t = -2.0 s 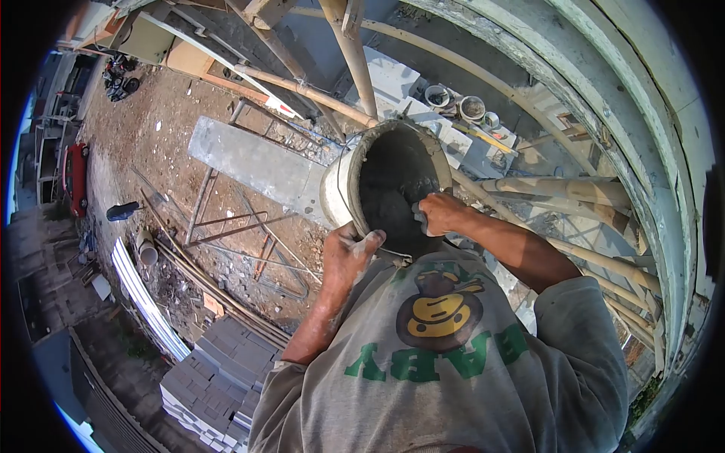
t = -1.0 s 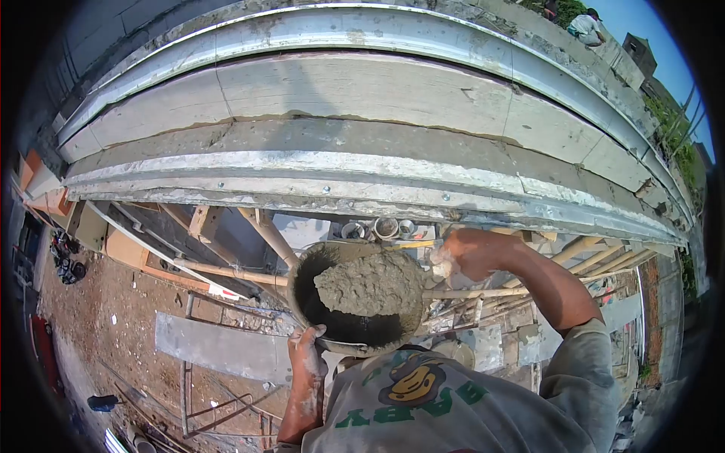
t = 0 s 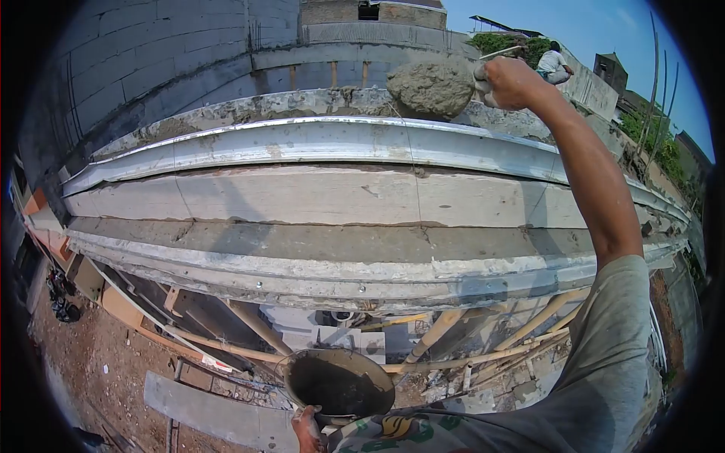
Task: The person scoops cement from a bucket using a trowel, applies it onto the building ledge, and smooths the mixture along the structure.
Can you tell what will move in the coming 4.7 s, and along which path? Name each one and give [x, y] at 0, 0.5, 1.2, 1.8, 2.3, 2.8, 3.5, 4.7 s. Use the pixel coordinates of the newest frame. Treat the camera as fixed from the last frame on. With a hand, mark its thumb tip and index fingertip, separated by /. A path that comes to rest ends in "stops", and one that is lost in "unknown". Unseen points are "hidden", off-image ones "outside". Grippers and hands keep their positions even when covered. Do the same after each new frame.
cement-stained white bucket: [339, 386] [339, 389] [335, 389] [333, 396] [333, 397] [341, 398] [341, 395] [377, 360]
trowel with pale handle: [445, 86] [444, 92] [372, 279] [331, 371] [334, 373] [369, 395] [365, 398] [517, 95]
left hand: [313, 409]/[314, 407] [315, 413]/[317, 410] [318, 414]/[322, 411] [334, 419]/[335, 419] [342, 418]/[342, 425] [350, 421]/[350, 426] [323, 426]/[325, 423] [342, 378]/[341, 378]
right hand: [494, 93]/[494, 87] [500, 107]/[495, 105] [511, 162]/[499, 145] [351, 372]/[347, 367] [356, 374]/[349, 367] [391, 390]/[389, 388] [397, 391]/[391, 388] [564, 121]/[561, 117]

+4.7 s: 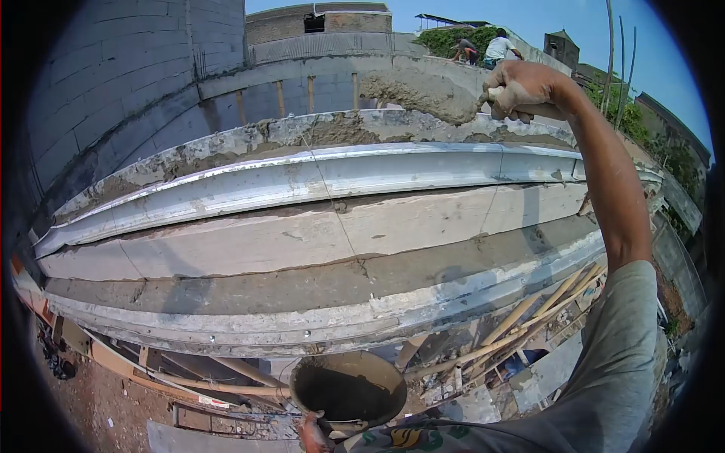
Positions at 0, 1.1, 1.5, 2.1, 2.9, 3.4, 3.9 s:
cement-stained white bucket: [348, 391] [326, 406] [333, 420] [322, 424] [307, 421] [292, 420] [278, 421]
trowel with pale handle: [444, 99] [353, 330] [322, 408] [331, 405] [332, 425] [323, 419] [315, 423]
left hand: [316, 413]/[316, 412] [306, 430]/[311, 429] [321, 444]/[324, 442] [329, 451]/outside [312, 446]/[313, 452] [297, 447]/[295, 452] [280, 447]/[280, 450]
right hand: [505, 119]/[501, 113] [437, 349]/[416, 332] [351, 403]/[342, 397] [361, 413]/[359, 410] [348, 432]/[351, 429] [340, 423]/[340, 419] [335, 421]/[329, 414]

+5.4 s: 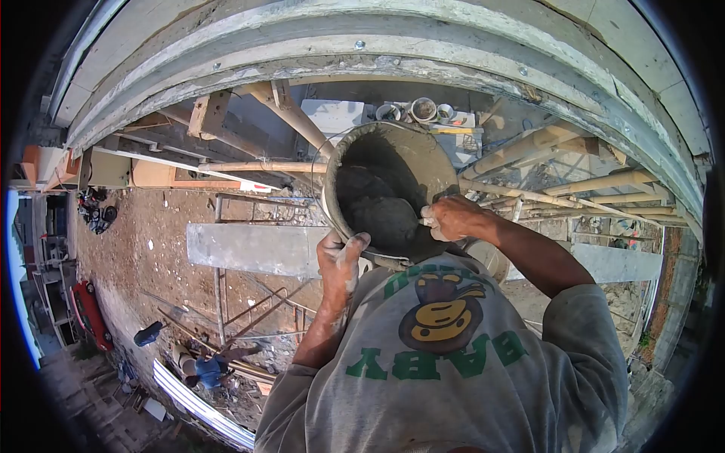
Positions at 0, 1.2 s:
cement-stained white bucket: [390, 194] [523, 183]
left hand: [359, 237]/[363, 235] [486, 192]/[484, 191]

